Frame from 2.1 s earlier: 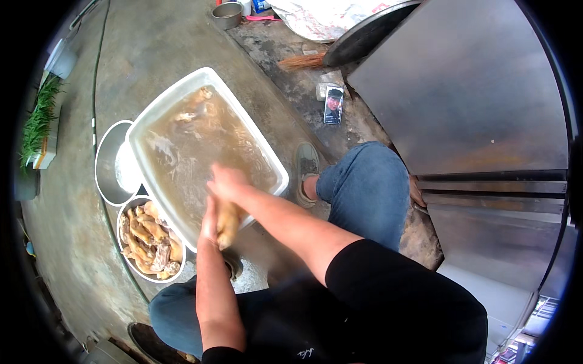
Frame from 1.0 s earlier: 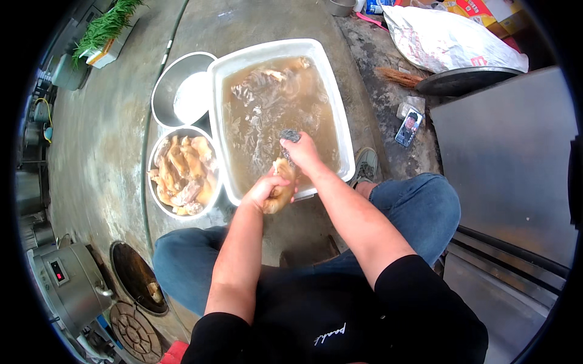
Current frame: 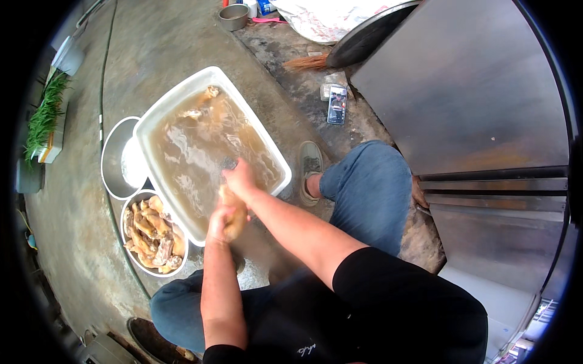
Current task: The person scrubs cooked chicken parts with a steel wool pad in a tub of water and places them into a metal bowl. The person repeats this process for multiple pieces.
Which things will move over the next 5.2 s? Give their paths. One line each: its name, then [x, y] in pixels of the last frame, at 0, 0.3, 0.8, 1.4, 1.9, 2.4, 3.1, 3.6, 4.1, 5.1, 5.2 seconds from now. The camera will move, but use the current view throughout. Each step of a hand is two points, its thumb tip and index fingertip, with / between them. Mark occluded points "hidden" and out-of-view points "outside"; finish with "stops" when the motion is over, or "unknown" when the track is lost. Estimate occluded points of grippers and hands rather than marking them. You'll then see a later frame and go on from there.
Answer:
steel wool scouring pad: [230, 167] [223, 178] [233, 169] [237, 178] [225, 179] [233, 175] [252, 165] [227, 178] [212, 171] [238, 165] [239, 167]
pale yellow chicken piece: [233, 214] [235, 216] [232, 209] [229, 211] [221, 213] [225, 211] [214, 196] [217, 205] [219, 213] [232, 205] [234, 205]
left hand: [230, 207]/[235, 192] [232, 206]/[231, 187] [231, 208]/[226, 186] [226, 208]/[233, 189] [213, 202]/[228, 191] [195, 188]/[226, 186] [187, 191]/[194, 184] [199, 194]/[209, 187] [207, 192]/[218, 192] [236, 204]/[227, 187] [237, 203]/[229, 185]
right hand: [225, 171]/[235, 161] [220, 185]/[226, 169] [226, 173]/[231, 167] [227, 170]/[228, 173] [221, 184]/[223, 173] [229, 187]/[228, 170] [247, 168]/[252, 159] [219, 180]/[223, 170] [206, 181]/[213, 166] [228, 170]/[230, 160] [231, 171]/[231, 161]

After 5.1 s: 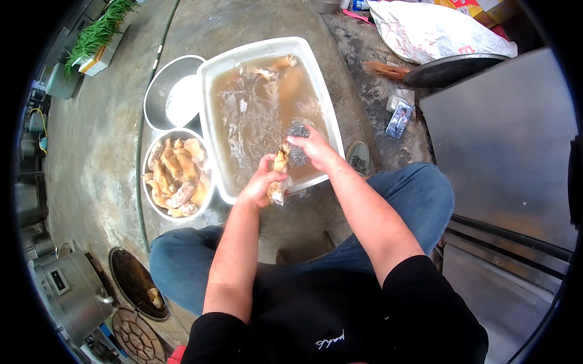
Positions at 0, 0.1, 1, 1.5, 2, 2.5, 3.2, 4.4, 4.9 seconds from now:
steel wool scouring pad: [298, 139] [298, 141] [294, 134] [293, 125] [299, 161] [284, 142] [277, 146] [270, 147] [287, 133]
pale yellow chicken piece: [279, 175] [281, 175] [288, 177] [290, 165] [265, 160] [268, 155] [269, 164] [266, 170] [263, 164]
left hand: [285, 175]/[280, 156] [286, 174]/[282, 154] [295, 183]/[293, 160] [287, 160]/[289, 151] [262, 154]/[259, 149] [270, 158]/[263, 150] [267, 162]/[266, 150] [257, 162]/[258, 152] [255, 158]/[258, 149]
right hand: [287, 140]/[290, 132] [291, 142]/[292, 133] [291, 141]/[294, 133] [286, 125]/[284, 131] [292, 157]/[293, 148] [277, 147]/[279, 142] [272, 145]/[272, 142] [264, 154]/[267, 140] [281, 140]/[285, 133]

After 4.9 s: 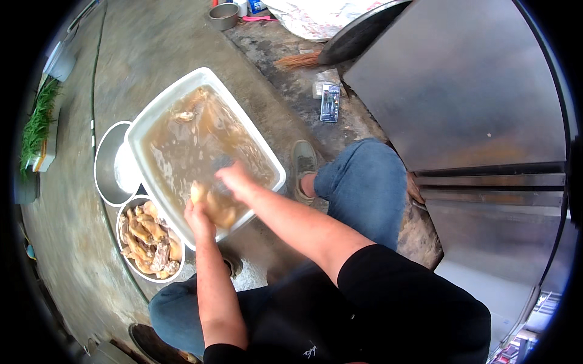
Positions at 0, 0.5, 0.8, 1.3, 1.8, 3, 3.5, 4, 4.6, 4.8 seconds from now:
steel wool scouring pad: [223, 165] [244, 183] [212, 182] [220, 177] [215, 175] [231, 167] [250, 165] [250, 177] [253, 187] [245, 186]
pale yellow chicken piece: [212, 204] [209, 201] [204, 195] [211, 203] [214, 213] [223, 216] [218, 208] [127, 226] [138, 211] [137, 211]
left hand: [203, 202]/[203, 191] [201, 197]/[198, 189] [205, 198]/[198, 190] [201, 193]/[202, 188] [206, 197]/[215, 195] [215, 199]/[227, 200] [201, 198]/[213, 191] [128, 218]/[127, 224] [151, 210]/[144, 207] [137, 198]/[130, 195]
right hand: [220, 174]/[223, 165] [240, 187]/[239, 178] [209, 189]/[208, 177] [212, 183]/[210, 175] [210, 183]/[213, 163] [220, 174]/[217, 169] [246, 172]/[248, 163] [255, 183]/[257, 170] [258, 192]/[260, 180] [253, 192]/[257, 182]

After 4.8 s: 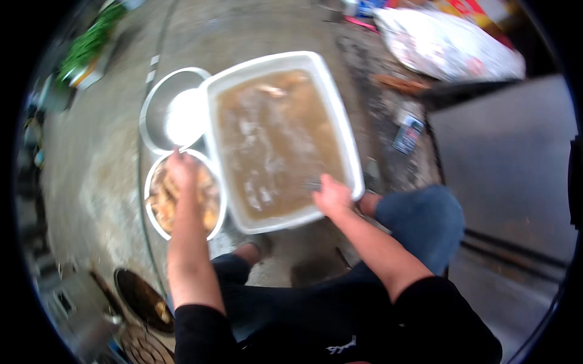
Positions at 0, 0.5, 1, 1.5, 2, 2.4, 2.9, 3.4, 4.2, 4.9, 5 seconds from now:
steel wool scouring pad: [313, 185] [307, 188] [308, 192] [306, 186] [314, 177] [319, 177] [320, 162] [321, 171] [282, 191] [283, 178] [286, 166]
browned chicken piece: hidden hidden hidden hidden [282, 188] [291, 191] [310, 186] [278, 193] [289, 201] [294, 214] [294, 215]
left hand: [191, 152]/[183, 146] [252, 164]/[245, 152] [256, 184]/[251, 177] [266, 200]/[262, 192] [270, 183]/[279, 180] [287, 185]/[289, 178] [276, 180]/[273, 175] [261, 179]/[276, 174] [268, 179]/[288, 177] [272, 181]/[288, 179] [280, 182]/[292, 180]
right hand: [320, 193]/[327, 185] [313, 196]/[320, 187] [314, 199]/[320, 189] [311, 195]/[318, 186] [315, 187]/[325, 174] [319, 185]/[329, 170] [317, 168]/[304, 167] [313, 175]/[323, 156] [280, 194]/[284, 176] [284, 185]/[293, 167] [285, 175]/[296, 165]

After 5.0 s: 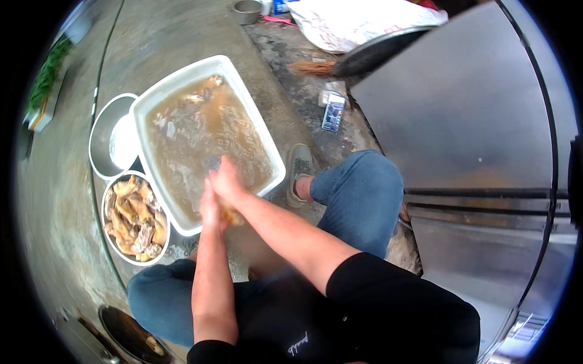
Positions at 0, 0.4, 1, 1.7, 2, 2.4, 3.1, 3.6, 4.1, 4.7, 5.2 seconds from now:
steel wool scouring pad: [213, 165] [234, 159] [219, 164] [224, 159] [225, 160] [238, 176] [226, 163] [230, 164] [240, 151] [236, 156] [211, 182]
browned chicken piece: [228, 209] [218, 193] [220, 196] [217, 195] [221, 201] [222, 200] [231, 199] [239, 201] [236, 192] [213, 184] [206, 192]
left hand: [206, 179]/[221, 176] [210, 182]/[209, 175] [217, 183]/[211, 172] [209, 181]/[208, 174] [218, 186]/[216, 181] [207, 180]/[212, 179] [213, 182]/[214, 180] [227, 188]/[225, 184] [223, 183]/[223, 178] [201, 184]/[197, 178] [195, 183]/[194, 178]
right hand: [214, 173]/[223, 162] [227, 158]/[226, 154] [216, 165]/[220, 157] [216, 163]/[224, 159] [230, 166]/[238, 152] [240, 178]/[238, 170] [220, 170]/[222, 171] [224, 173]/[234, 158] [235, 159]/[242, 150] [232, 162]/[233, 156] [211, 181]/[215, 163]

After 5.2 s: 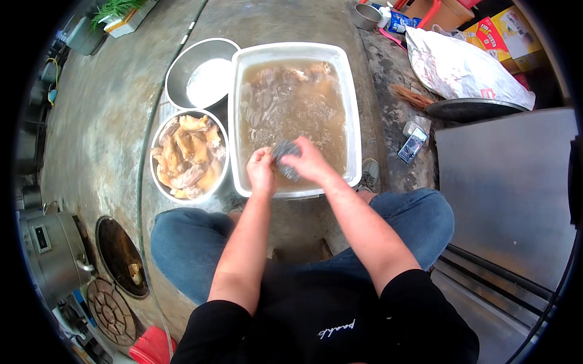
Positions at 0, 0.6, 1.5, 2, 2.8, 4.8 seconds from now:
steel wool scouring pad: [287, 157] [292, 162] [278, 161] [286, 166] [321, 156] [300, 164]
browned chicken piece: [279, 164] [283, 164] [267, 169] [274, 169] [276, 167] [290, 179]
left hand: [272, 151]/[272, 146] [275, 155]/[273, 156] [264, 154]/[261, 153] [265, 152]/[263, 148] [263, 146]/[275, 150] [284, 153]/[294, 155]
right hand: [288, 156]/[296, 142] [289, 160]/[297, 151] [279, 159]/[282, 152] [279, 165]/[275, 161] [321, 161]/[329, 154] [297, 172]/[298, 156]

